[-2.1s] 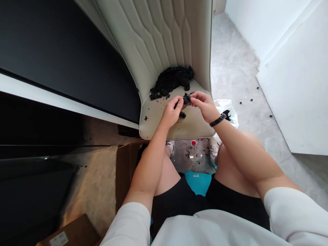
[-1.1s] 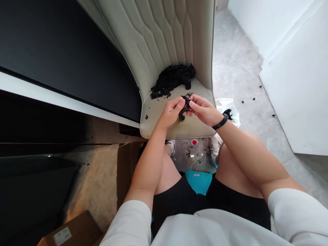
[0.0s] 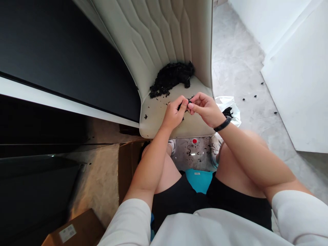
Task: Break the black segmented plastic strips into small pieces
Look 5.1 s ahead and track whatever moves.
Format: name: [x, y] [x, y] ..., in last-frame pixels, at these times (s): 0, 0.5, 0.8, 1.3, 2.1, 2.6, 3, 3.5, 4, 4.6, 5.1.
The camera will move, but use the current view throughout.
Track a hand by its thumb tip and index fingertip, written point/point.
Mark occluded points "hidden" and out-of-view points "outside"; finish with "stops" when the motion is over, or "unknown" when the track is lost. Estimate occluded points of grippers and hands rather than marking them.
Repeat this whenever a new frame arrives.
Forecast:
black segmented plastic strip: [188, 103] [185, 104] [184, 100] [182, 103] [182, 107] [181, 104] [184, 106] [183, 110] stops
left hand: [189, 100]/[186, 109] [188, 100]/[184, 110] [184, 98]/[186, 102] [185, 99]/[182, 103] [177, 92]/[180, 105] [182, 100]/[180, 104] [185, 100]/[182, 113] [182, 99]/[180, 113] [175, 95]/[178, 112] [175, 91]/[176, 108] [183, 97]/[178, 111]
right hand: [188, 106]/[192, 103] [186, 104]/[189, 107] [187, 103]/[192, 102] [183, 106]/[185, 106] [183, 107]/[186, 108] [184, 105]/[190, 108] [184, 106]/[187, 110] [185, 101]/[189, 110] [187, 106]/[187, 111] [186, 106]/[187, 109] [186, 111]/[189, 103]

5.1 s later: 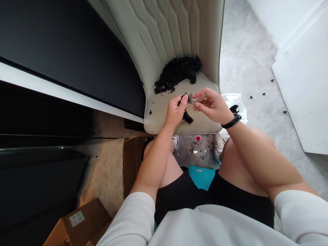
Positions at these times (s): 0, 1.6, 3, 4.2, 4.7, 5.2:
black segmented plastic strip: [187, 105] hidden [187, 103] [190, 100] [190, 99] [187, 108]
right hand: [192, 107]/[196, 99] [236, 78]/[226, 84] [190, 97]/[194, 108] [189, 98]/[193, 107] [196, 87]/[203, 100] unknown

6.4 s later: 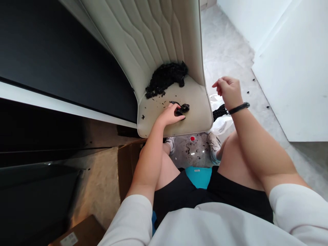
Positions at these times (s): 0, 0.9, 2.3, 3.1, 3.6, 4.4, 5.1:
black segmented plastic strip: [181, 109] [173, 110] [175, 100] [176, 104] [178, 104] stops
left hand: [183, 117]/[181, 110] [174, 100]/[175, 104] [167, 101]/[166, 101] [178, 101]/[175, 110] [172, 101]/[175, 111] [175, 99]/[176, 109] [177, 101]/[178, 107]
right hand: [217, 79]/[214, 87] [178, 114]/[177, 100] [183, 87]/[188, 96] [174, 99]/[185, 105] [177, 95]/[185, 103] [176, 96]/[183, 102] [173, 104]/[181, 106]

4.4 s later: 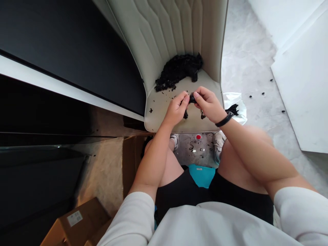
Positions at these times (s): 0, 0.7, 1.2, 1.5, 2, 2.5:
black segmented plastic strip: [192, 99] [193, 100] [196, 101] [198, 105] [179, 100] [182, 100]
left hand: [190, 95]/[188, 105] [192, 97]/[190, 103] [195, 101]/[192, 108] [197, 107]/[192, 114] [184, 93]/[181, 95] [181, 100]/[180, 85]
right hand: [193, 92]/[197, 99] [188, 100]/[195, 103] [198, 85]/[197, 97] [211, 72]/[203, 88] [216, 79]/[216, 77] [268, 73]/[261, 72]

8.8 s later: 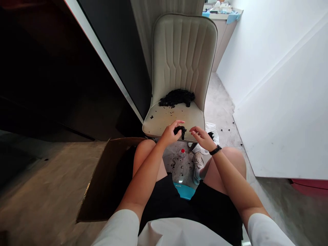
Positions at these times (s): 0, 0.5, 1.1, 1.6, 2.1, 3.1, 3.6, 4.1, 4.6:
black segmented plastic strip: [180, 131] [185, 135] [184, 134] [188, 136] [188, 132] [186, 130] [185, 133] [185, 132] [180, 135]
left hand: [181, 132]/[185, 123] [188, 136]/[192, 128] [192, 134]/[187, 139] [188, 129]/[185, 136] [188, 128]/[187, 128] [188, 128]/[184, 130] [187, 126]/[183, 131] [191, 133]/[185, 134] [187, 135]/[180, 137]
right hand: [191, 132]/[189, 133] [189, 128]/[187, 138] [185, 131]/[190, 139] [192, 126]/[191, 136] [193, 127]/[191, 135] [188, 130]/[189, 131] [183, 135]/[182, 136] [189, 130]/[187, 133] [186, 133]/[187, 137]

